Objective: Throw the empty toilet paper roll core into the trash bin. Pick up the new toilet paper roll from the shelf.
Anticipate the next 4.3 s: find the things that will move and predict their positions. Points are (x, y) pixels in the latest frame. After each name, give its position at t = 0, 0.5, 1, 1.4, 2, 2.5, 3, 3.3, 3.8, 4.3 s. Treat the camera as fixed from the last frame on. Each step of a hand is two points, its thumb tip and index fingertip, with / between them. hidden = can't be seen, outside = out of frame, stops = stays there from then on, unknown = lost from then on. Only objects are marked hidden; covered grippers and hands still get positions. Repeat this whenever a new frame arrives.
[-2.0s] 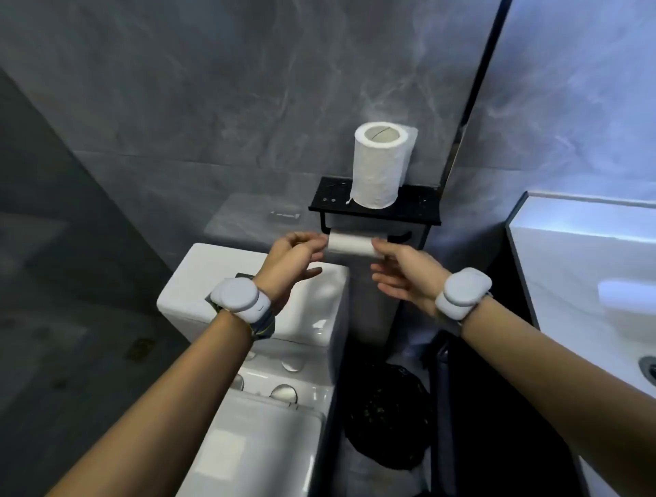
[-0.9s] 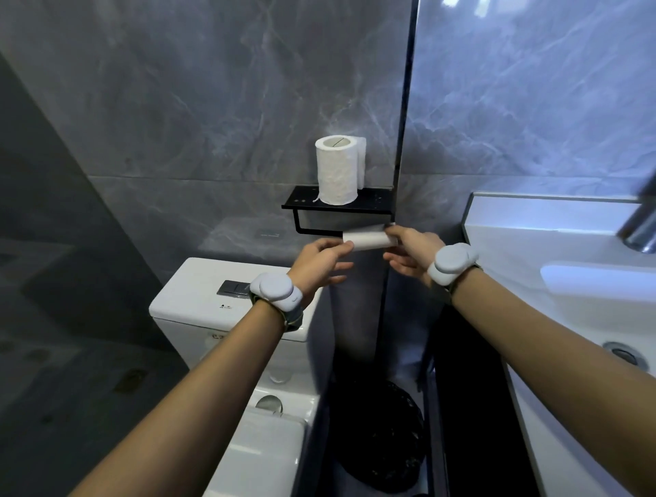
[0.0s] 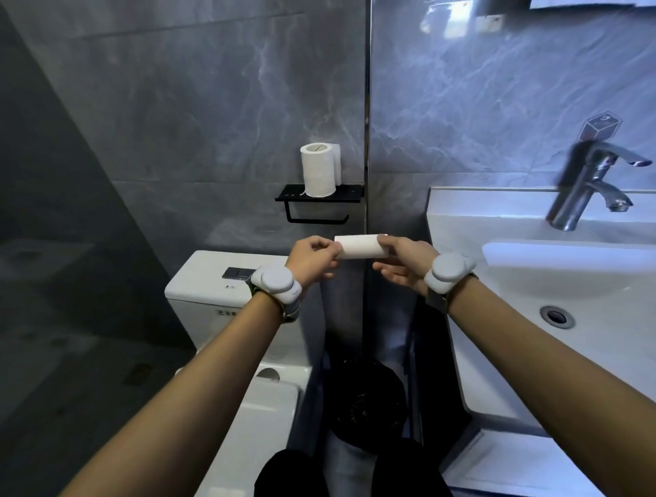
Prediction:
empty toilet paper core: (361, 246) (329, 292) (331, 341) (344, 367) (363, 384) (358, 404) stops
left hand: (339, 243)/(339, 247) (297, 298)/(299, 299) (301, 340)/(300, 342) (316, 358)/(319, 358) (342, 360)/(342, 364) (339, 350)/(340, 354) (316, 334)/(320, 333) (308, 306)/(310, 306) (299, 235)/(301, 237) (307, 188)/(295, 180)
right hand: (378, 237)/(379, 247) (339, 290)/(343, 298) (341, 337)/(343, 347) (357, 359)/(356, 359) (374, 368)/(373, 369) (381, 368)/(380, 367) (362, 341)/(359, 338) (350, 303)/(347, 305) (341, 207)/(342, 214) (317, 158)/(337, 151)

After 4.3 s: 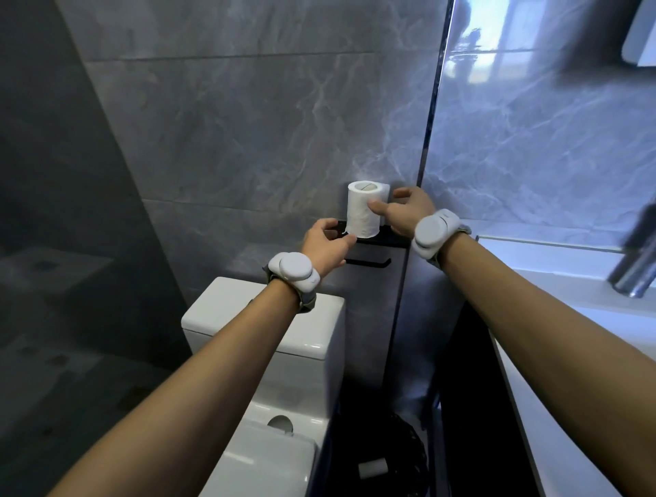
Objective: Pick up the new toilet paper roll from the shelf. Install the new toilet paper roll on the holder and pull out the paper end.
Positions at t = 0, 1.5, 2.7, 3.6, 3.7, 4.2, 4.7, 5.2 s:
full white toilet paper roll: (365, 209) (422, 215) (394, 267) (356, 273) stops
left hand: (354, 233)/(339, 222) (414, 234)/(407, 217) (381, 278)/(377, 263) (331, 278)/(333, 270) (329, 281)/(328, 273) (340, 286)/(337, 271) (338, 287)/(336, 282) (339, 306)/(338, 303)
right hand: (368, 202)/(387, 196) (422, 203)/(433, 204) (401, 261)/(404, 263) (363, 268)/(364, 278) (360, 270)/(362, 280) (369, 294)/(369, 285) (363, 300)/(367, 296) (367, 298)/(370, 296)

